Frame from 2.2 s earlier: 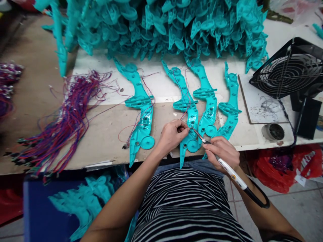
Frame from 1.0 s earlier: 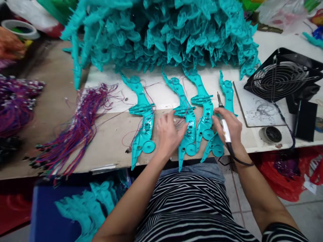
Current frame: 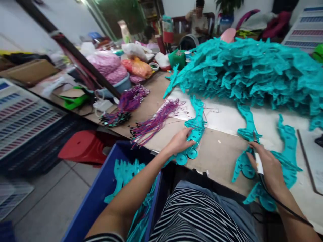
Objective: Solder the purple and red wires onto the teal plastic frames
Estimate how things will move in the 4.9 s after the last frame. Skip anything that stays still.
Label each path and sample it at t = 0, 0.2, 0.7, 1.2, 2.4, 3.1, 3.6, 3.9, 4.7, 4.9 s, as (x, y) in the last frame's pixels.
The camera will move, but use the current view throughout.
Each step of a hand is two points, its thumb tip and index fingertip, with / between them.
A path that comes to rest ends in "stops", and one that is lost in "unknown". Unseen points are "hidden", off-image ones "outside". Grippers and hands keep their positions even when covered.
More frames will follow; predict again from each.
white soldering iron: (258, 161) (246, 161) (245, 162) (245, 160) (246, 160) (245, 161) (243, 164) (243, 164) (320, 153) (295, 130)
teal plastic frame: (250, 136) (239, 134) stops
purple and red wire pair: hidden hidden hidden hidden (145, 124) (148, 77) (137, 65) (148, 64) (265, 123) (250, 130)
left hand: (194, 143)/(194, 130) (187, 135)/(184, 124) (156, 125)/(154, 120) (165, 108)/(167, 111) (145, 121)/(139, 124) (136, 41)/(140, 47) (133, 35)/(135, 38) (143, 30)/(145, 37) (265, 118)/(251, 116) (253, 142)/(238, 144)
right hand: (247, 151)/(247, 142) (235, 153)/(235, 143) (233, 152)/(234, 142) (234, 151)/(235, 142) (234, 153)/(235, 138) (234, 152)/(233, 143) (231, 152)/(229, 145) (232, 152)/(230, 144) (276, 142)/(277, 128) (265, 123)/(265, 114)

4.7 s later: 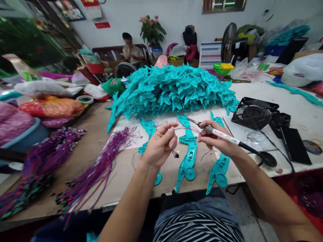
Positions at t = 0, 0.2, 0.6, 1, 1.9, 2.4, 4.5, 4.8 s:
white soldering iron: (221, 134) (210, 124) (213, 152) (219, 175) (218, 183) (214, 185) (198, 159) (219, 168)
purple and red wire pair: (188, 128) (186, 136) (183, 137) (185, 136) (184, 138) (184, 138) (188, 132) (185, 132)
left hand: (179, 128)/(178, 127) (185, 147)/(182, 151) (185, 155)/(184, 158) (186, 157)/(187, 159) (187, 157)/(187, 160) (186, 157)/(186, 160) (186, 153)/(186, 155) (188, 152)/(188, 153)
right hand: (200, 138)/(200, 127) (194, 126)/(192, 119) (195, 146)/(191, 140) (205, 166)/(199, 163) (204, 171)/(199, 167) (201, 173)/(197, 168) (190, 151)/(187, 146) (205, 156)/(201, 155)

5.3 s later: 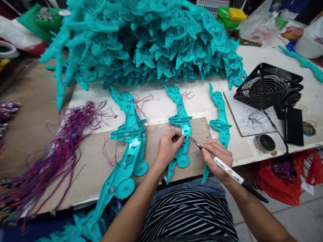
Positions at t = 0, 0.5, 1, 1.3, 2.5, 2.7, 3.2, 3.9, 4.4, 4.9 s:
white soldering iron: (223, 165) (223, 167) (224, 165) (224, 163) (227, 150) (220, 153) (212, 153) (202, 152) stops
teal plastic frame: (182, 121) (182, 121) (182, 121) (182, 121) (164, 130) (126, 131) stops
teal plastic frame: (222, 126) (222, 126) (222, 126) (222, 126) (219, 129) (208, 135) (196, 141) (166, 155) (150, 169) (150, 169)
purple and red wire pair: (178, 112) (178, 112) (179, 112) (179, 112) (157, 117) (120, 120) hidden hidden hidden hidden
purple and red wire pair: hidden hidden hidden hidden hidden hidden (43, 173) outside outside outside
left hand: (182, 137)/(182, 138) (182, 137)/(182, 138) (182, 137)/(182, 138) (182, 137)/(182, 138) (165, 166)/(162, 145) (134, 165)/(127, 144) (63, 174)/(60, 176) outside unknown
right hand: (203, 149)/(198, 147) (202, 150)/(197, 148) (205, 148)/(200, 146) (205, 147)/(200, 145) (213, 141)/(215, 129) (207, 144)/(208, 130) unknown

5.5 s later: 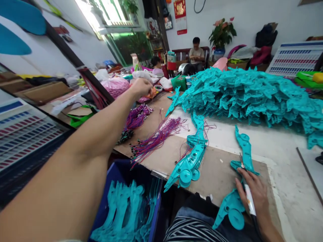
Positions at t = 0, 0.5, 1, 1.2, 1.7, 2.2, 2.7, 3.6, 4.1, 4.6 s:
white soldering iron: (248, 195) (271, 185) (186, 102) (165, 99) (174, 102) (175, 107) (175, 118) (178, 124) stops
purple and red wire pair: (157, 108) (163, 100) (151, 99) (145, 99) (153, 105) (150, 109) (153, 114) (156, 122) (157, 121) (159, 121)
left hand: (157, 79)/(156, 81) (160, 75)/(157, 78) (152, 72)/(146, 76) (142, 70)/(138, 75) (162, 117)/(159, 116) (166, 117)/(164, 119) (166, 119)/(163, 122) (161, 125)/(160, 127) (159, 119)/(156, 122) (162, 120)/(160, 123)
right hand: (237, 181)/(238, 170) (253, 165)/(253, 155) (167, 104)/(176, 90) (149, 106)/(155, 94) (161, 105)/(164, 97) (162, 110)/(166, 101) (166, 119)/(166, 112) (172, 125)/(169, 117) (166, 122)/(166, 114) (166, 122)/(166, 116)

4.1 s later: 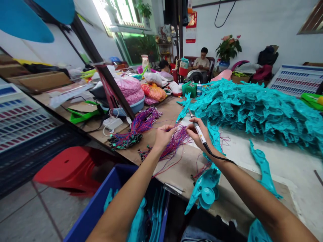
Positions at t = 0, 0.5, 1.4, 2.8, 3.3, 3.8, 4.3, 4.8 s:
white soldering iron: (199, 132) (198, 133) (196, 138) (196, 140) (204, 138) (211, 129) (221, 126) (318, 155)
purple and red wire pair: (178, 128) (181, 129) (180, 134) (180, 137) (181, 138) (182, 128) (186, 125) (235, 128)
left hand: (180, 127)/(175, 129) (186, 129)/(181, 132) (184, 134)/(181, 134) (184, 138)/(180, 139) (177, 145)/(174, 146) (167, 133)/(166, 135) (165, 136)/(165, 136) (195, 124)/(194, 119)
right hand: (188, 131)/(188, 122) (188, 131)/(187, 124) (184, 135)/(184, 128) (185, 138)/(185, 129) (190, 134)/(194, 127) (200, 125)/(204, 119) (207, 119)/(212, 112) (276, 136)/(292, 126)

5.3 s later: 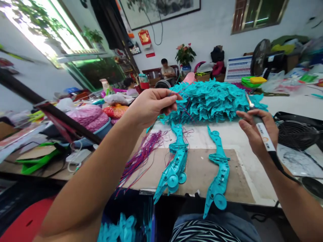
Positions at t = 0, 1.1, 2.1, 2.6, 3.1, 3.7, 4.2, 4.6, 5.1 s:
white soldering iron: (263, 134) (229, 140) outside outside (298, 192) (282, 206) (277, 209) (279, 202) (242, 169)
purple and red wire pair: (208, 112) (218, 145) (228, 142) (229, 140) (227, 142) (223, 143) stops
left hand: (177, 97)/(177, 98) (219, 155)/(212, 161) (232, 161)/(223, 164) (235, 158)/(227, 161) (230, 162)/(229, 165) (229, 168)/(228, 171) stops
right hand: (237, 122)/(246, 113) (218, 136)/(219, 133) (308, 164)/(301, 163) (304, 163)/(298, 161) (273, 176)/(266, 169) (256, 188)/(247, 179) (254, 192)/(246, 180) (256, 189)/(249, 175) (230, 159)/(226, 152)

